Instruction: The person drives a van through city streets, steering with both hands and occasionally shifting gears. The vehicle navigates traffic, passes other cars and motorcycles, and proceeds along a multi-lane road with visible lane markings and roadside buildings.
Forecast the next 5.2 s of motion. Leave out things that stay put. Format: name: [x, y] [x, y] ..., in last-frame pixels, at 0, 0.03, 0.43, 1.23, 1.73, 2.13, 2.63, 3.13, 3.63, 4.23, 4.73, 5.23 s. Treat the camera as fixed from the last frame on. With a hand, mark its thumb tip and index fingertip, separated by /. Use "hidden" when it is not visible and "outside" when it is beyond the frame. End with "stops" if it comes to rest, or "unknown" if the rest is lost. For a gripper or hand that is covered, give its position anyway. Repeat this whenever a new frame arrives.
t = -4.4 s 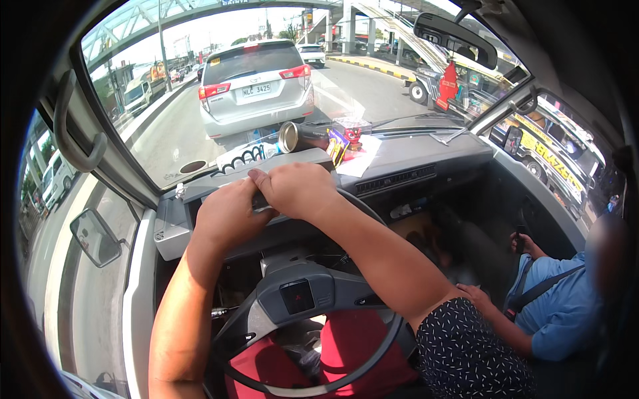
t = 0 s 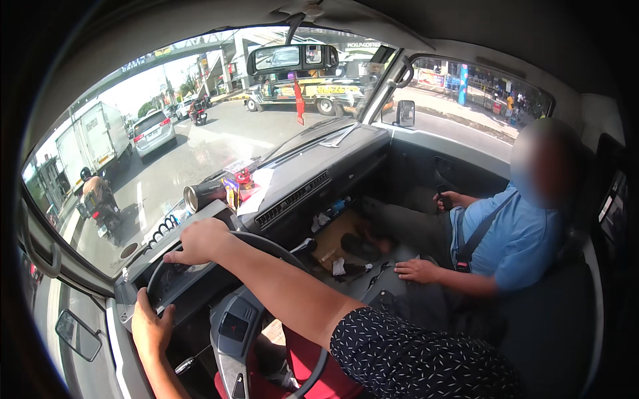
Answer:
black gear shift lever: [305, 244] [305, 244] [305, 244] hidden hidden hidden hidden hidden hidden hidden hidden [312, 264]
left hand: [170, 310]/[143, 286] [170, 310]/[142, 285] [178, 329]/[143, 294] unknown
right hand: [167, 262]/[194, 244] [167, 262]/[194, 244] [189, 245]/[220, 235] [186, 246]/[218, 232] [190, 242]/[224, 230] [196, 241]/[229, 232] [196, 242]/[228, 232] [206, 239]/[237, 226] [212, 240]/[238, 228] [212, 243]/[236, 230] [221, 216]/[244, 233] [311, 274]/[311, 265]

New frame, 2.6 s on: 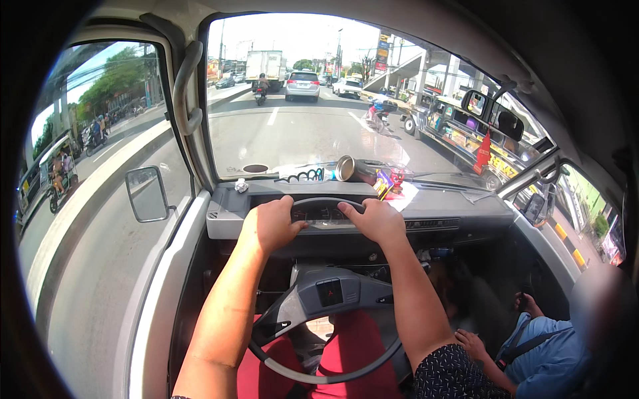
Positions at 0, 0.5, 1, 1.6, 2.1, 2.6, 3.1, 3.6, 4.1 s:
black gear shift lever: hidden hidden hidden hidden hidden [404, 287] [402, 296] [404, 299] [397, 298]
right hand: [341, 206]/[366, 217] [352, 210]/[376, 217] [355, 214]/[377, 219] [353, 216]/[375, 220] [374, 201]/[376, 226] [397, 294]/[399, 288] [392, 298]/[388, 305] [398, 309]/[398, 309] [388, 312]/[388, 308]

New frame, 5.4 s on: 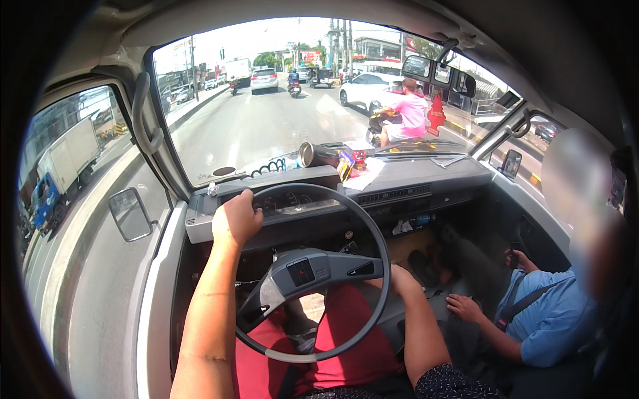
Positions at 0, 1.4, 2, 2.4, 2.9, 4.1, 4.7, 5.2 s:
right hand: [362, 281]/[364, 275] [371, 284]/[374, 279] [368, 280]/[370, 273] [363, 277]/[370, 275] [362, 279]/[378, 285] stops

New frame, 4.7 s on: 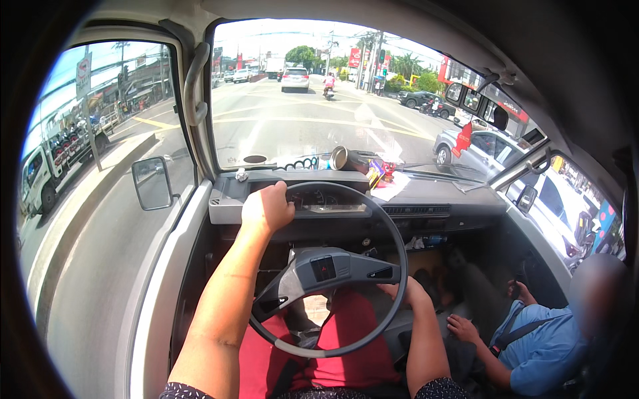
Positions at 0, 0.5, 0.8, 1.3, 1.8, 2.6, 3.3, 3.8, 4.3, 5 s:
black gear shift lever: [394, 283] [396, 287] [395, 288] [395, 251] [387, 247] stops
right hand: [378, 285]/[385, 290] [383, 289]/[385, 289] [391, 286]/[396, 283] [408, 237]/[409, 249] [384, 234]/[397, 240] [378, 238]/[393, 245] [374, 243]/[390, 246] [372, 256]/[390, 250] [374, 258]/[388, 253] [378, 257]/[390, 252]

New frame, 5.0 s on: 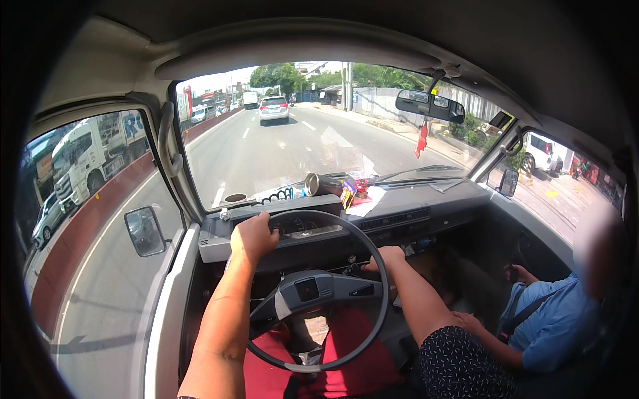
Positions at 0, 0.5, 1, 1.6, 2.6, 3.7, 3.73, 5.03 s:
left hand: [276, 232]/[265, 226] [269, 237]/[257, 232] [264, 239]/[252, 233] [271, 232]/[258, 225] [272, 235]/[259, 228] [269, 236]/[255, 228] [269, 235]/[255, 228] [277, 236]/[265, 218]

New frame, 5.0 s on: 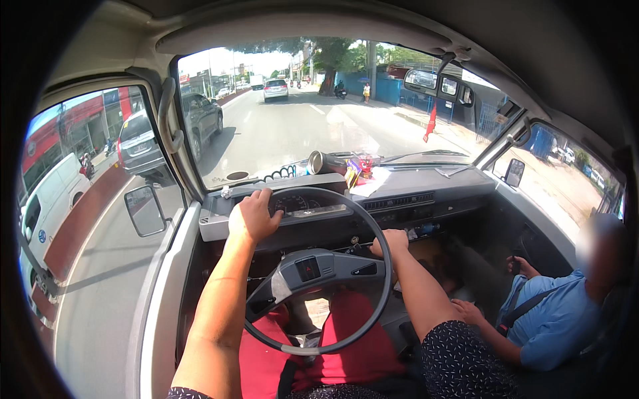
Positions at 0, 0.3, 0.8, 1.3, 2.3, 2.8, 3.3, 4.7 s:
gray steering wheel: [308, 269] [308, 269] [306, 269] [306, 269] [306, 269] [306, 269] [308, 269] [291, 266]
left hand: [278, 213]/[267, 195] [279, 215]/[268, 192] [278, 215]/[268, 192] [277, 216]/[267, 193] [280, 214]/[268, 191] [280, 215]/[268, 192] [281, 217]/[266, 194] [226, 269]/[225, 256]

